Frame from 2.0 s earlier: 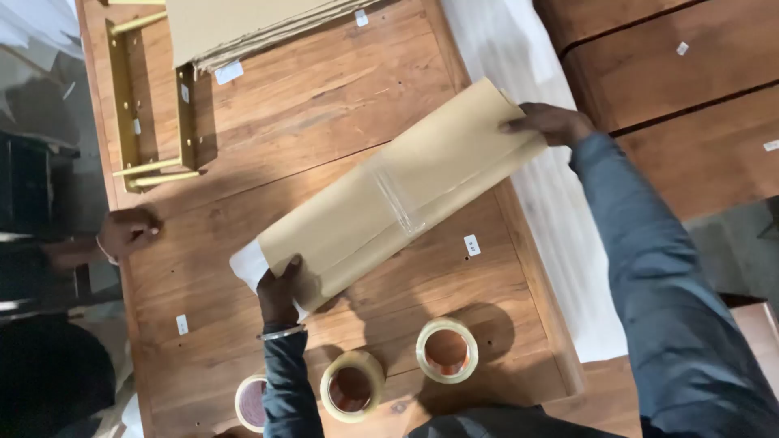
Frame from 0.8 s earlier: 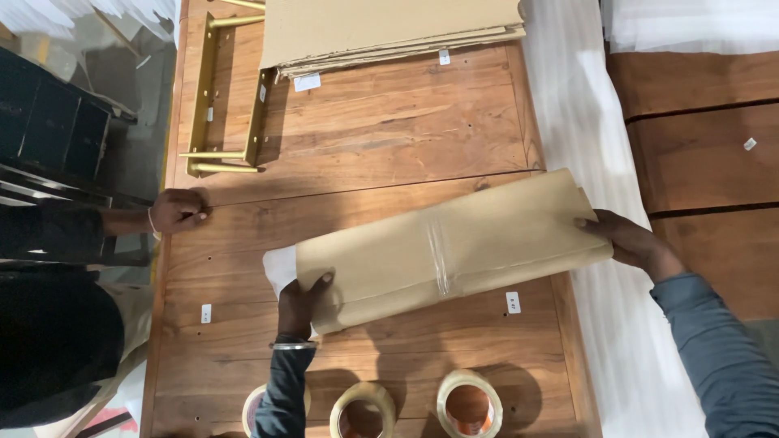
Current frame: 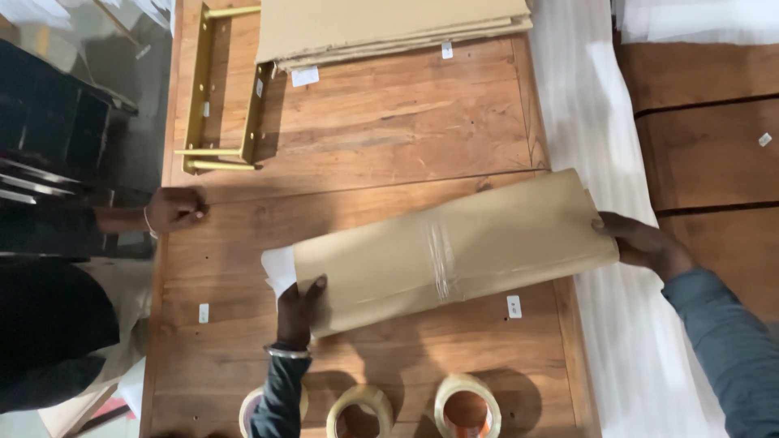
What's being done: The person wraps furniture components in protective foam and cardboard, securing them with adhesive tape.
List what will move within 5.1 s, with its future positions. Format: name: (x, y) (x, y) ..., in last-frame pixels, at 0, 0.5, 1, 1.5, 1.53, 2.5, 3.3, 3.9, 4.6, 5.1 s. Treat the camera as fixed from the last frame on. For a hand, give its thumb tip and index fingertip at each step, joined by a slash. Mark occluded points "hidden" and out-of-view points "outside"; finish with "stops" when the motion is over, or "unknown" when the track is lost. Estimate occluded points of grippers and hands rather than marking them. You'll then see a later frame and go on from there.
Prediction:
long cardboard-wrapped package: (443, 253) (439, 253) (440, 253) (444, 255) (445, 255) (458, 251) (479, 247) (493, 251) (521, 236) (485, 222)
left hand: (322, 279)/(322, 271) (321, 279)/(319, 278) (318, 279)/(322, 278) (326, 274)/(327, 276) (327, 274)/(328, 275) (334, 260)/(331, 260) (347, 253)/(352, 246) (391, 240)/(391, 239) (408, 239)/(403, 235) (354, 248)/(381, 233)
right hand: (596, 217)/(589, 217) (593, 224)/(573, 218) (606, 225)/(582, 216) (598, 236)/(588, 228) (599, 238)/(589, 229) (630, 272)/(603, 246) (342, 226)/(332, 199) (359, 236)/(349, 216) (430, 238)/(410, 244) (398, 246)/(382, 248)

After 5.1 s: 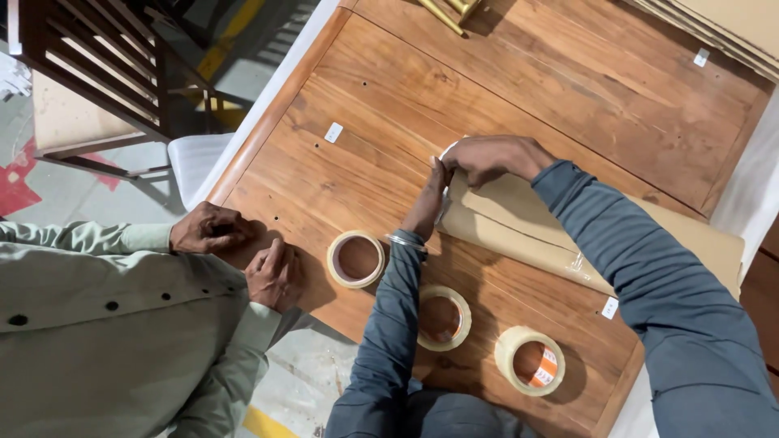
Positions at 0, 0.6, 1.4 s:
long cardboard-wrapped package: (587, 231) (586, 220) (587, 210)
left hand: (431, 160)/(458, 157) (450, 172)/(443, 196) (427, 141)/(443, 126)
right hand: (474, 187)/(452, 175) (472, 175)/(449, 169) (470, 165)/(448, 157)

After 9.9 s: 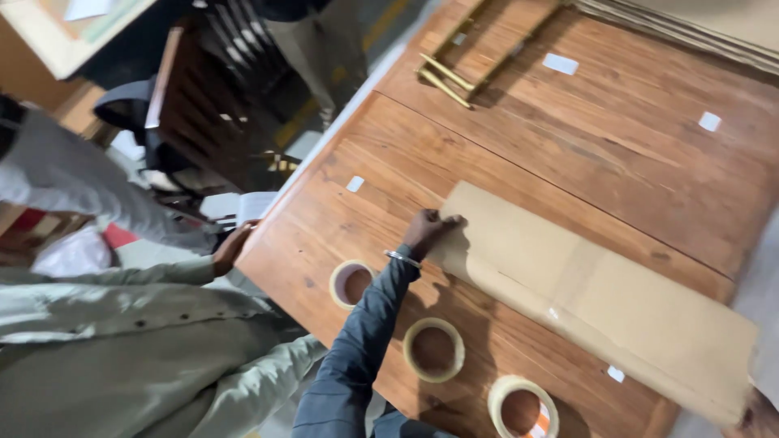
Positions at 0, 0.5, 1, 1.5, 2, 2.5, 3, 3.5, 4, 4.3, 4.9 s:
long cardboard-wrapped package: (578, 286) (556, 283) (557, 289) (557, 289) (561, 298) (564, 290) (558, 288) (567, 284) (576, 277) stops
left hand: (464, 223)/(458, 232) (441, 222)/(434, 229) (440, 223)/(439, 231) (443, 222)/(437, 227) (447, 227)/(427, 242) (467, 268)/(436, 233) (487, 278)/(436, 233) (492, 269)/(450, 236) (482, 258)/(448, 237) (482, 250)/(442, 225) (479, 245)/(447, 225)

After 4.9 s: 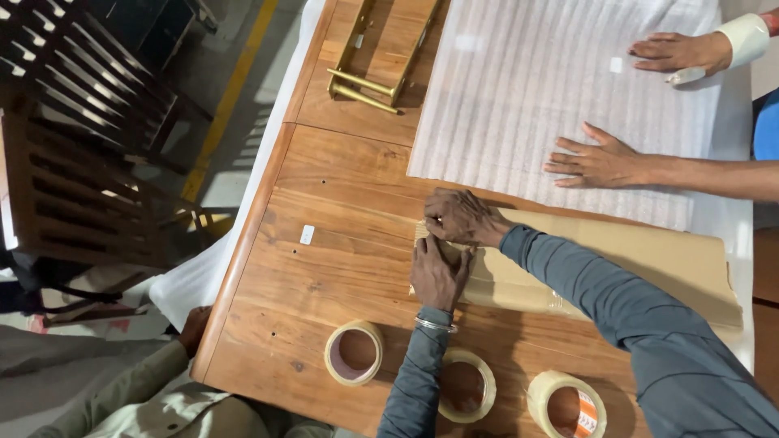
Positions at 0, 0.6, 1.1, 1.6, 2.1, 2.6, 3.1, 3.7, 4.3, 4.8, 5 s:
long cardboard-wrapped package: (567, 268) (569, 261) (582, 260) (572, 251) (564, 260) (587, 280) (579, 303) (663, 356) (749, 334) (709, 382) (689, 418)
left hand: (470, 248)/(434, 233) (475, 279)/(429, 252) (476, 272)/(426, 256) (482, 244)/(450, 218) (495, 244)/(462, 190) (482, 258)/(459, 215) (476, 272)/(460, 227) (489, 267)/(488, 230) (502, 261)/(496, 234) (516, 278)/(498, 237) (607, 287)/(628, 124)
right hand: (428, 221)/(443, 223) (433, 212)/(451, 218) (444, 205)/(458, 213) (450, 199)/(460, 199) (448, 197)/(449, 170) (610, 272)/(653, 242) (728, 374)/(719, 356) outside outside outside outside

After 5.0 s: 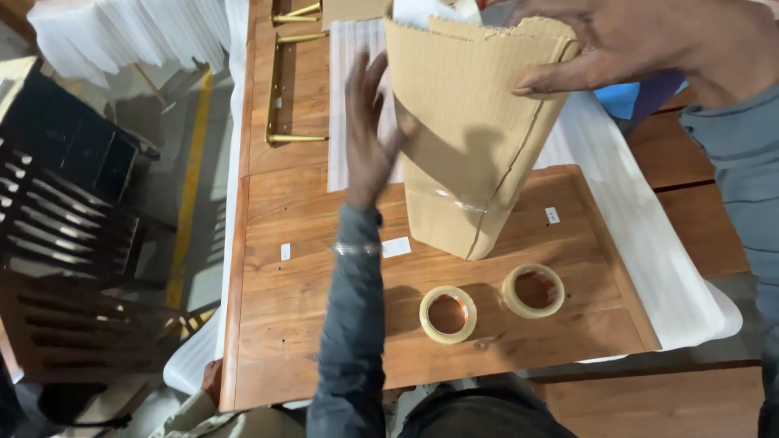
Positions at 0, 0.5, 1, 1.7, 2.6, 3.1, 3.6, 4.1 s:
long cardboard-wrapped package: (469, 140) (450, 155) (455, 148) (459, 153) (444, 149) (440, 166) (440, 164) (433, 186)
left hand: (417, 126)/(362, 58) (433, 107)/(407, 77) (442, 87)/(413, 47) (464, 52)/(405, 77) (405, 31)/(377, 11) (397, 49)/(372, 37) (426, 157)/(404, 59) (451, 140)/(387, 92)
right hand: (522, 94)/(499, 30) (463, 93)/outside (467, 75)/(466, 32) (484, 76)/(489, 43) unknown

